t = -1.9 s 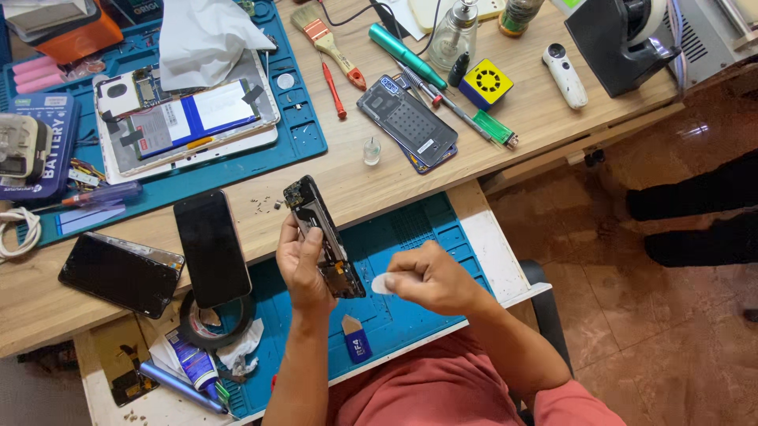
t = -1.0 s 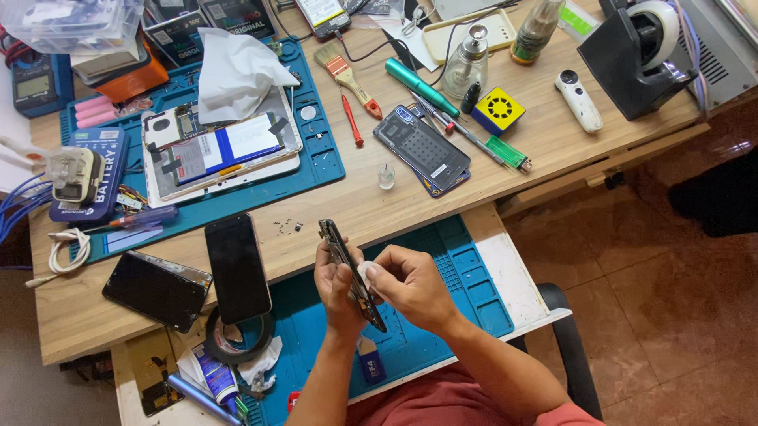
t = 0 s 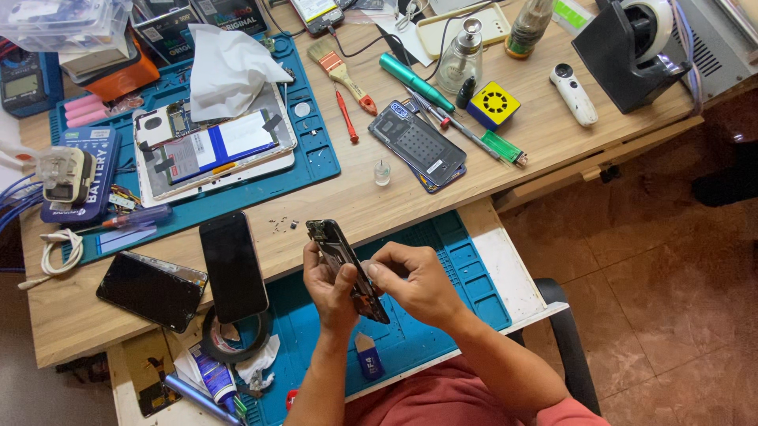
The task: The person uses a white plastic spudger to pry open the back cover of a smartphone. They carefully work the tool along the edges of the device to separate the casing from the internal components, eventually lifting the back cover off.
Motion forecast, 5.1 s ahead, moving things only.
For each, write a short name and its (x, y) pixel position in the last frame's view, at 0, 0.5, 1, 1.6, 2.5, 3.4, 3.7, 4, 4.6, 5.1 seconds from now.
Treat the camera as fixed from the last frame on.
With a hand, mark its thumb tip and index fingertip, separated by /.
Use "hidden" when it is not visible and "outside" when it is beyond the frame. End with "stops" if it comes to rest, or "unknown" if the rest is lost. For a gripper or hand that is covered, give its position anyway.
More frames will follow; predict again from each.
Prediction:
flat white plastic spudger: (371, 271) (371, 271) (372, 275) (375, 280) (373, 268) (375, 271) (376, 280) (376, 291) (378, 281) (403, 303)
left hand: (349, 267)/(336, 244) (355, 272)/(345, 239) (356, 275)/(349, 240) (361, 277)/(353, 245) (363, 276)/(347, 243) (366, 279)/(350, 241) (364, 277)/(347, 241) (358, 273)/(342, 244) (359, 267)/(355, 237) (354, 257)/(358, 236)
right hand: (371, 266)/(366, 276) (372, 268)/(364, 277) (372, 274)/(368, 286) (375, 277)/(373, 288) (376, 270)/(371, 281) (378, 271)/(375, 282) (378, 276)/(376, 289) (376, 287)/(377, 299) (377, 281)/(380, 297) (383, 265)/(370, 280)

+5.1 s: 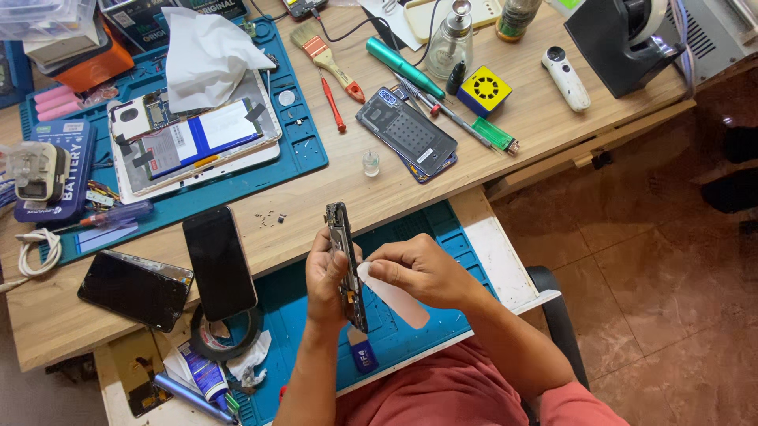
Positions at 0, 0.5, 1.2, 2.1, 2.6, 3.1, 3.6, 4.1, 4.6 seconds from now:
black smartphone with exposed internals: (347, 267) (346, 314) (334, 269) (331, 281) (331, 270) (334, 272) (335, 272) (339, 273) (342, 274)
flat white plastic spudger: (394, 296) (383, 358) (357, 217) (369, 276) (374, 267) (374, 262) (374, 262) (380, 265) (381, 263)
left hand: (343, 251)/(348, 228) (358, 284)/(373, 282) (334, 259)/(308, 231) (338, 264)/(333, 248) (336, 257)/(319, 239) (339, 262)/(325, 246) (339, 261)/(325, 247) (346, 265)/(326, 250) (357, 266)/(337, 250)
right hand: (373, 258)/(360, 274) (361, 288)/(354, 275) (365, 269)/(365, 254) (372, 275)/(372, 275) (373, 268)/(369, 269) (372, 261)/(368, 262) (370, 262)/(366, 261) (372, 261)/(373, 264) (374, 257)/(374, 266)

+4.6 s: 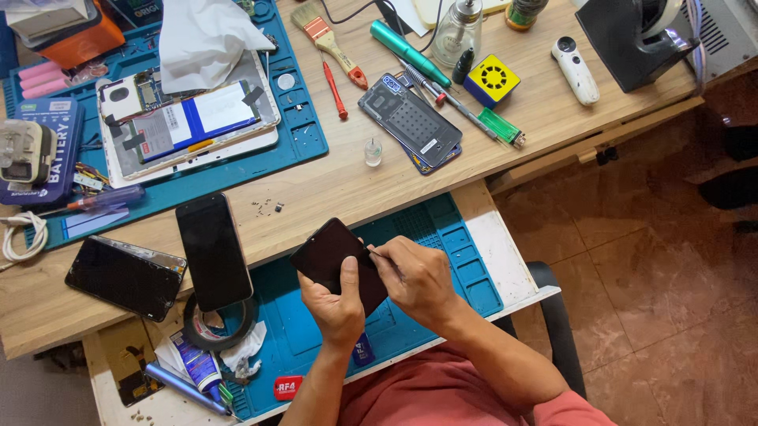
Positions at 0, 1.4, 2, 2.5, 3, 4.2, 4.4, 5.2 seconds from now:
black smartphone with exposed internals: (342, 267) (346, 273) (355, 274) (359, 279) (364, 280) (367, 279) stops
flat white plastic spudger: (383, 257) (379, 255) (383, 251) (383, 248) (397, 265) (386, 275) (388, 272) (398, 276)
left hand: (358, 259)/(338, 242) (360, 270)/(338, 254) (371, 273)/(350, 258) (375, 281)/(358, 269) (378, 281)/(375, 269) (387, 281)/(377, 283) (393, 276)/(380, 279) (395, 277)/(381, 281)
right hand: (376, 250)/(376, 260) (368, 246)/(373, 255) (372, 244)/(373, 246) (380, 251)/(374, 248) (401, 270)/(397, 265) (395, 269)/(390, 272) (392, 274)/(390, 268) (400, 271)/(398, 274)

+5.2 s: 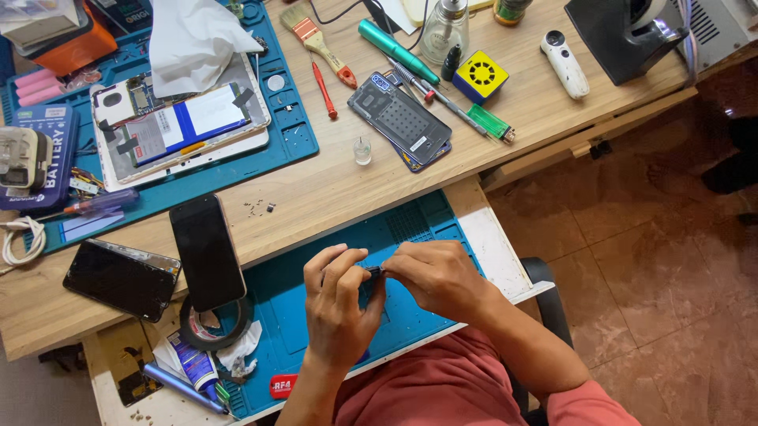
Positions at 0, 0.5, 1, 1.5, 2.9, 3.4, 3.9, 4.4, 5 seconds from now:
flat white plastic spudger: (385, 272) (386, 271) (386, 272) (389, 275) (402, 303) (392, 280) (384, 272) (383, 269) (406, 275)
left hand: (383, 273)/(368, 277) (381, 273)/(367, 276) (383, 276)/(370, 277) (385, 276)/(370, 280) (375, 271)/(372, 270) (375, 272)/(370, 272) (371, 284)/(335, 276) (387, 269)/(329, 256) (391, 267)/(362, 257)
right hand: (387, 267)/(385, 270) (400, 264)/(393, 271) (394, 270)/(385, 272) (394, 278)/(388, 269) (388, 270)/(389, 278) (386, 270)/(388, 276) (386, 277)/(387, 273) (385, 271)/(386, 269) (408, 268)/(412, 274)

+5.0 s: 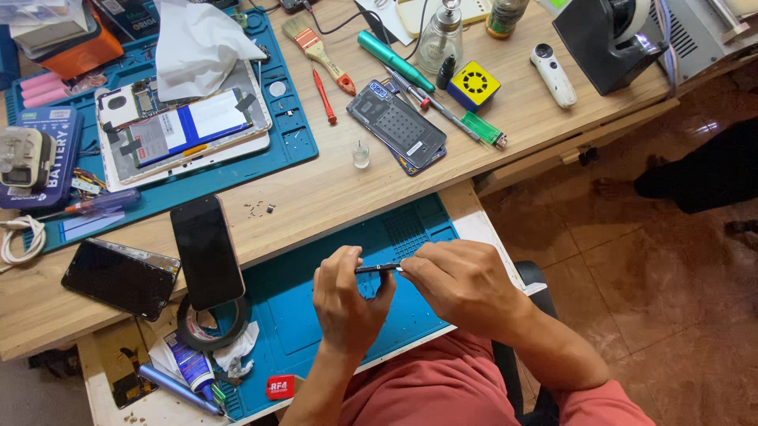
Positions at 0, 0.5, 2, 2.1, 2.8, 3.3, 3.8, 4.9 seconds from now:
black smartphone with exposed internals: (370, 271) (378, 301) (338, 297) (329, 282) (316, 253) (311, 264) (313, 261) (323, 258)
flat white plastic spudger: (402, 270) hidden hidden hidden hidden hidden hidden (392, 327)
left hand: (387, 267)/(359, 254) (374, 303)/(361, 241) (316, 274)/(377, 264) (309, 261)/(343, 245) (328, 250)/(291, 241) (278, 253)/(315, 215) (282, 249)/(316, 216) (307, 241)/(315, 223)
right hand: (404, 263)/(408, 269) (407, 263)/(404, 256) (406, 224)/(402, 222) (401, 238)/(396, 246) (380, 264)/(375, 273) (345, 296)/(350, 307) (342, 298)/(346, 311) (353, 290)/(354, 303)

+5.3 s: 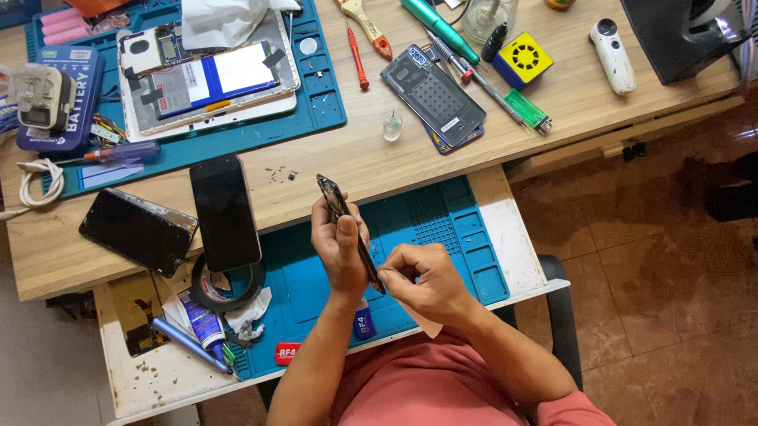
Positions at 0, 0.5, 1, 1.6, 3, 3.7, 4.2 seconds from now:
black smartphone with exposed internals: (351, 234) (356, 233) (358, 235) (358, 235) (367, 231) (365, 211) (372, 196)
flat white plastic spudger: (417, 310) (422, 310) (422, 311) (426, 307) (422, 290) (425, 265) (431, 253)
left hand: (345, 215)/(347, 194) (356, 217)/(357, 198) (359, 217)/(362, 196) (359, 222)/(359, 204) (371, 209)/(368, 198) (377, 214)/(342, 171) (398, 243)/(342, 177)
right hand: (379, 271)/(384, 287) (382, 269)/(389, 284) (384, 270)/(391, 285) (385, 271)/(394, 284) (394, 261)/(397, 275) (401, 233)/(402, 248) (409, 219)/(407, 234)

